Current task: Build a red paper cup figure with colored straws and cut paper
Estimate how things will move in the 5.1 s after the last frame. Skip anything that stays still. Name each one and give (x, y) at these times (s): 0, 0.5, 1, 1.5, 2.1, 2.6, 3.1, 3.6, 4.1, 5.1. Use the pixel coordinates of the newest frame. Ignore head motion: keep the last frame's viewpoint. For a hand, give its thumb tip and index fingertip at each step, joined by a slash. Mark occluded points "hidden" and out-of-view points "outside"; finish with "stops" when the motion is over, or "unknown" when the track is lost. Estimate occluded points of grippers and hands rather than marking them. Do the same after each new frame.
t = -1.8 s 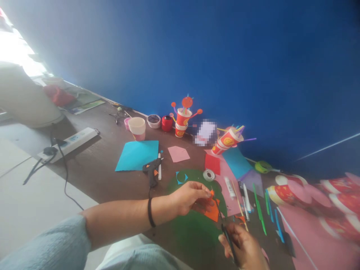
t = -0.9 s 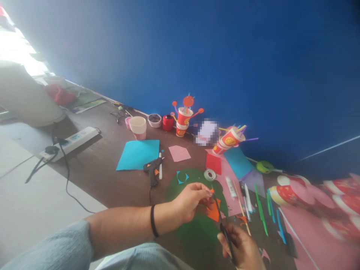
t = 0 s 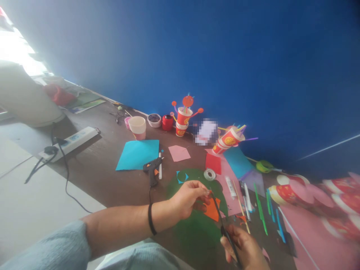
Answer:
black-handled scissors: (223, 227) (222, 226) (222, 226) (222, 227) (223, 228) (223, 217) (227, 213) (231, 208) (246, 218) (246, 218)
orange paper sheet: (211, 210) (211, 210) (211, 210) (211, 210) (211, 210) (211, 210) (211, 210) (211, 210) (228, 207) (230, 206)
small orange paper cutout: (210, 194) (210, 195) (210, 195) (209, 195) (208, 195) (204, 191) (199, 189) (196, 190) (200, 193) (204, 193)
left hand: (211, 192)/(206, 193) (211, 195)/(207, 195) (212, 196)/(207, 195) (209, 193)/(208, 194) (209, 192)/(206, 193) (206, 190)/(201, 191) (202, 191)/(199, 190) (199, 188)/(194, 188) (203, 193)/(197, 192) (206, 191)/(204, 195)
right hand: (217, 234)/(224, 242) (216, 234)/(221, 241) (216, 233)/(220, 240) (216, 235)/(224, 242) (218, 234)/(224, 243) (218, 223)/(222, 227) (228, 218)/(233, 217) (230, 214)/(225, 207) (223, 211)/(221, 207) (212, 198)/(209, 199)

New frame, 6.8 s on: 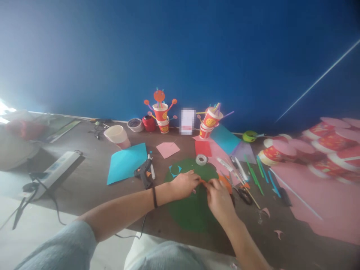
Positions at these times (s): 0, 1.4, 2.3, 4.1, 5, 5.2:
black hot glue gun: (143, 170) (143, 170) (143, 170) (140, 173) (111, 170) (103, 168)
right hand: (211, 189)/(203, 182) (261, 187)/(259, 186) (211, 206)/(210, 200) (178, 201)/(176, 200) (134, 173)/(132, 165) (138, 165)/(138, 164)

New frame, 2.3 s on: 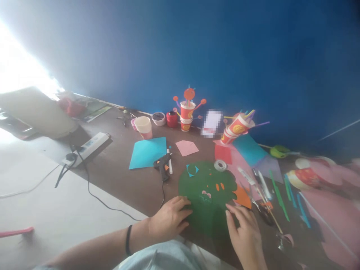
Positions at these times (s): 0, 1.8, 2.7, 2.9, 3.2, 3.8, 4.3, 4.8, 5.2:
black hot glue gun: (162, 164) (161, 164) (138, 156) (132, 152) (133, 151) (137, 150) (146, 155) (157, 146) (155, 148)
turquoise paper sheet: (148, 152) (148, 152) (150, 150) (151, 157) (151, 155) (152, 185) (154, 198) (199, 140) (196, 148)
left hand: (188, 222)/(194, 214) (166, 182)/(166, 176) (140, 176)/(140, 170) (134, 173)/(134, 167) (134, 171)/(134, 165) (137, 170)/(139, 165) (143, 172)/(147, 166) (151, 159)/(155, 154) (149, 162)/(153, 157)
right hand: (227, 212)/(226, 206) (196, 198)/(192, 198) (153, 162)/(152, 154) (159, 155)/(158, 154) (143, 173)/(144, 158) (149, 200)/(147, 193) (159, 210)/(155, 205) (215, 155)/(215, 142) (190, 156)/(191, 150)

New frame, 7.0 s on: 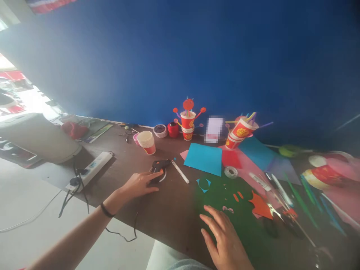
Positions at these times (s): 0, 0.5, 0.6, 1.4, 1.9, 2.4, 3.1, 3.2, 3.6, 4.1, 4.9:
white marker pen: (180, 171) (186, 178) (196, 182) (275, 237) (288, 191) (262, 197) (256, 194) stops
left hand: (156, 188)/(161, 173) (184, 177)/(185, 179) (192, 182)/(195, 184) (258, 245)/(250, 247) (225, 199)/(224, 199) (232, 191)/(233, 189) (236, 194)/(232, 190) (236, 194)/(232, 190) (233, 188)/(232, 189) stops
right hand: (207, 229)/(200, 218) (249, 260)/(243, 251) (256, 262)/(250, 249) (259, 217)/(252, 231) (294, 180)/(282, 189) (251, 189)/(251, 198) (245, 189)/(246, 196) stops

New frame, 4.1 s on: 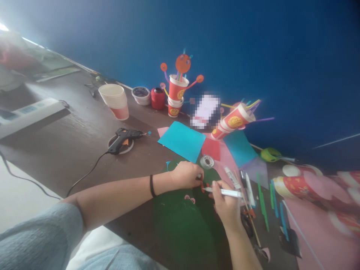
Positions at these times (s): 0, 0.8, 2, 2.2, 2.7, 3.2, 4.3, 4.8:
left hand: (201, 183)/(200, 180) (201, 182)/(200, 180) (197, 203)/(201, 195) (198, 203)/(201, 195) (198, 203)/(204, 192) stops

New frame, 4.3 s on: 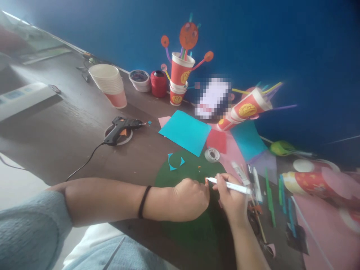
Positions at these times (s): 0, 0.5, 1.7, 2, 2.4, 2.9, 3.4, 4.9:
left hand: (203, 197)/(209, 185) (203, 197)/(209, 184) (202, 197)/(208, 186) (203, 197)/(209, 185) (203, 197)/(208, 185) (203, 197)/(209, 185) (202, 202)/(202, 201) (198, 192)/(201, 187)

